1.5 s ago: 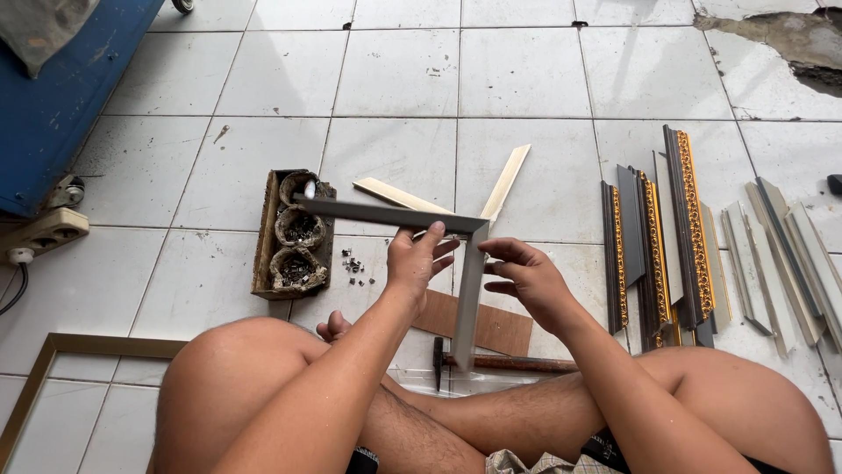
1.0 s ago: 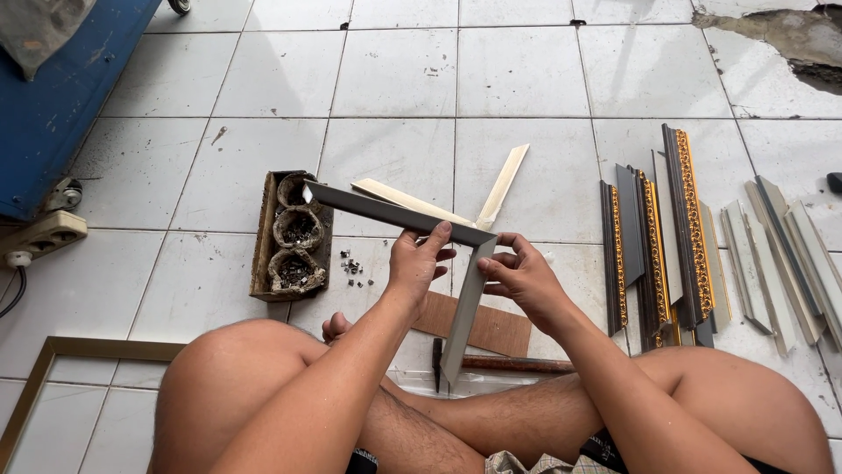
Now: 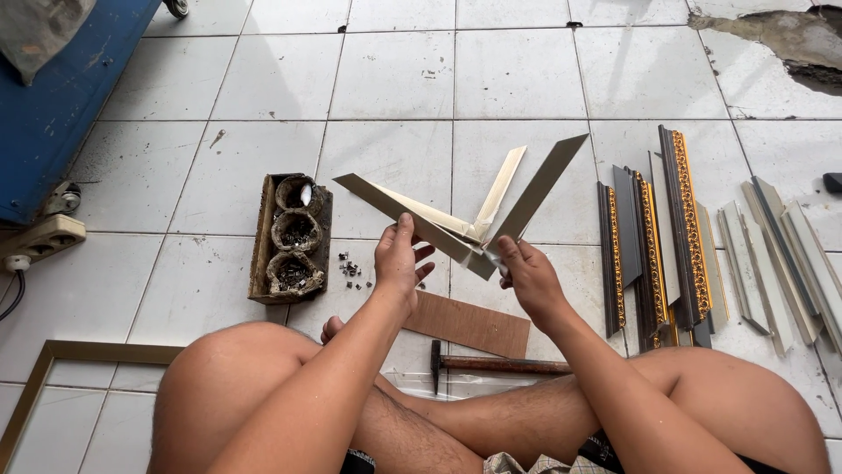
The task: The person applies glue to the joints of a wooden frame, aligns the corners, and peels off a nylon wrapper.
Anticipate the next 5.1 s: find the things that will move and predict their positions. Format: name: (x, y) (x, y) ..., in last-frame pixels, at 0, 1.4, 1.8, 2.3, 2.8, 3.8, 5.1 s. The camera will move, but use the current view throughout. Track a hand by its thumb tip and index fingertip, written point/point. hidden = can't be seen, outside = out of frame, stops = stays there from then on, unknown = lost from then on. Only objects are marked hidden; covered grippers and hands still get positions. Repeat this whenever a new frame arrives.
L-shaped cream frame half: (447, 244) (526, 208) (521, 213) (519, 220) (500, 205) (497, 176) (495, 176)
L-shaped cream frame half: (434, 215) (434, 215) (394, 192) (399, 206) (402, 208) (379, 207) (381, 202)
left hand: (405, 214)/(417, 224) (488, 259)/(479, 225) (480, 260)/(463, 231) (435, 261)/(442, 235) (496, 224)/(494, 231) (428, 258)/(445, 248) (482, 248)/(477, 249)
right hand: (505, 236)/(492, 259) (535, 211)/(517, 218) (529, 216)/(511, 222) (535, 219)/(515, 233) (518, 221)/(491, 237) (499, 257)/(506, 254) (496, 259)/(487, 246)

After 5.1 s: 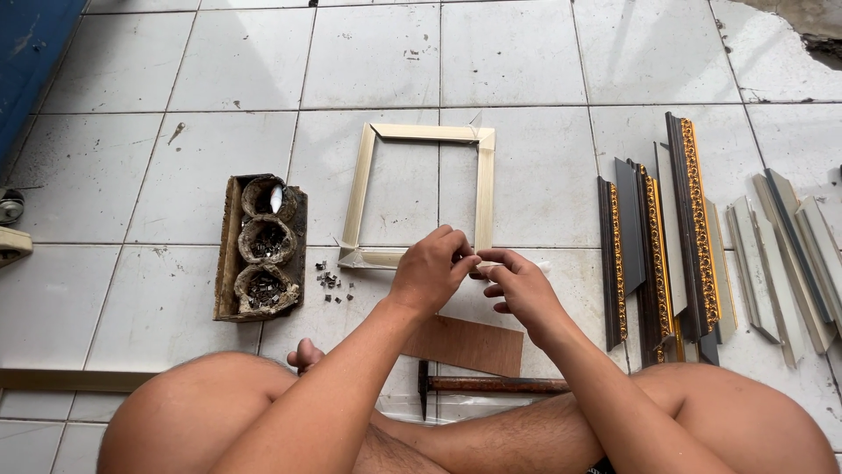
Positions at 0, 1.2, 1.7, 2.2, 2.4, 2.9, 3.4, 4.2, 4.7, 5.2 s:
left hand: (472, 260)/(466, 261) (457, 253)/(456, 254) (459, 284)/(458, 259) (456, 284)/(461, 250) (458, 280)/(467, 242) (484, 278)/(481, 265) (493, 272)/(487, 272) (486, 258)/(475, 261) (488, 272)/(482, 278) (484, 259)/(475, 260)
right hand: (487, 275)/(478, 257) (483, 272)/(481, 258) (488, 278)/(481, 259) (488, 279)/(491, 257) (491, 275)/(494, 253) (494, 262)/(483, 263) (499, 245)/(476, 263) (497, 249)/(481, 263) (501, 247)/(477, 265) (492, 250)/(479, 268)

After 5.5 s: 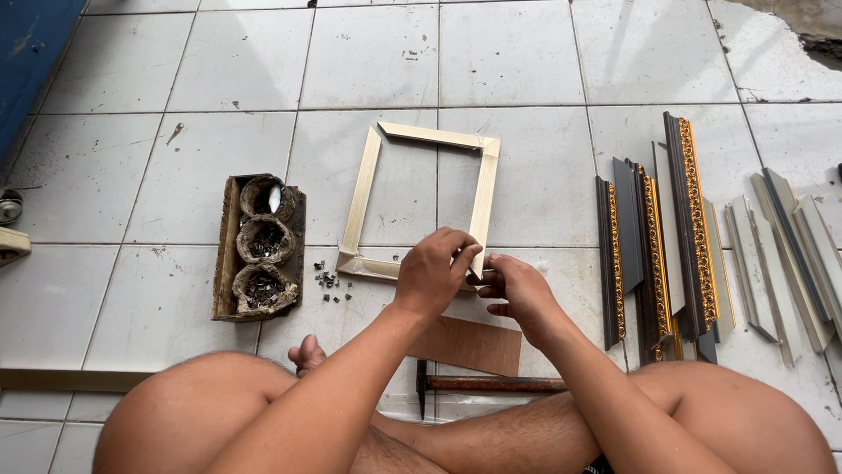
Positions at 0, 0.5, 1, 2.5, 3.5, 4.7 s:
left hand: (475, 246)/(473, 252) (484, 271)/(477, 274) (475, 251)/(469, 255) (461, 229)/(461, 246) (457, 272)/(454, 251) (445, 280)/(453, 264)
right hand: (493, 258)/(476, 267) (494, 258)/(482, 260) (472, 278)/(467, 277) (491, 264)/(485, 272) (491, 263)/(492, 263) (491, 276)/(486, 273)

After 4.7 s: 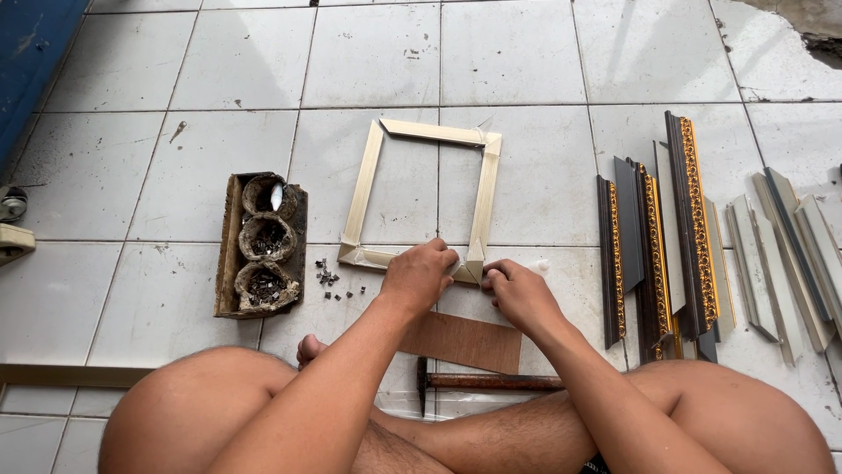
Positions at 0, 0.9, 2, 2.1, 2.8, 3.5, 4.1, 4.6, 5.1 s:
left hand: (446, 279)/(454, 263) (445, 273)/(455, 258) (445, 279)/(452, 257) (444, 277)/(451, 257) (448, 277)/(454, 259) (450, 261)/(445, 258) (449, 279)/(454, 265) (450, 276)/(451, 273) (455, 275)/(455, 260)

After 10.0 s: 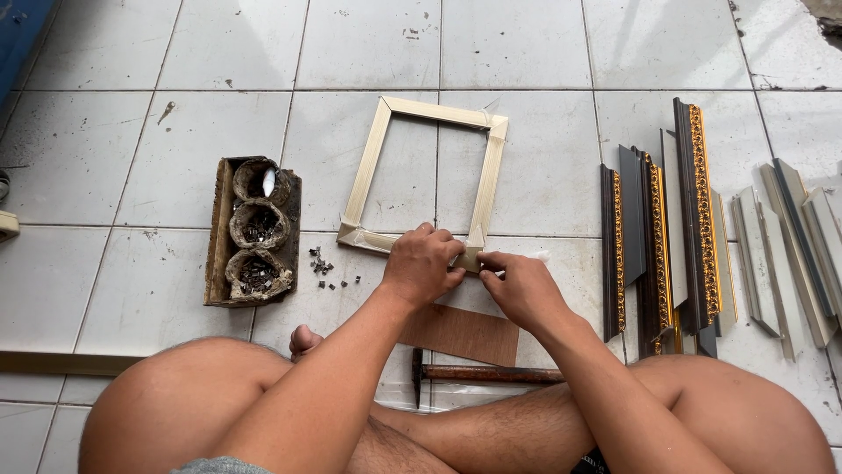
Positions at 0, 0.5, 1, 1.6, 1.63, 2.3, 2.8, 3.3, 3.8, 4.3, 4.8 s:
L-shaped cream frame half: (491, 165) (490, 164) (489, 164) (488, 162) (487, 161) (488, 163) (487, 162) (488, 163) (469, 152) stops
small white glue bottle: (543, 255) (543, 255) (543, 255) (543, 255) (543, 255) (543, 255) (543, 255) (543, 255) (543, 255) (541, 259) (501, 271)
left hand: (462, 268)/(458, 253) (463, 268)/(459, 253) (465, 268)/(468, 245) (463, 261)/(475, 258) (463, 261)/(475, 258) (462, 264)/(479, 260) (463, 264)/(479, 260) (461, 265)/(479, 261) (455, 252)/(473, 245) stops
right hand: (487, 272)/(483, 257) (488, 273)/(484, 256) (483, 274)/(481, 257) (488, 273)/(487, 265) (490, 273)/(487, 265) (502, 275)/(491, 267) (502, 275)/(492, 269) (501, 276)/(491, 270) (549, 215)/(548, 207) (537, 272)/(537, 247) (501, 282)/(512, 266)

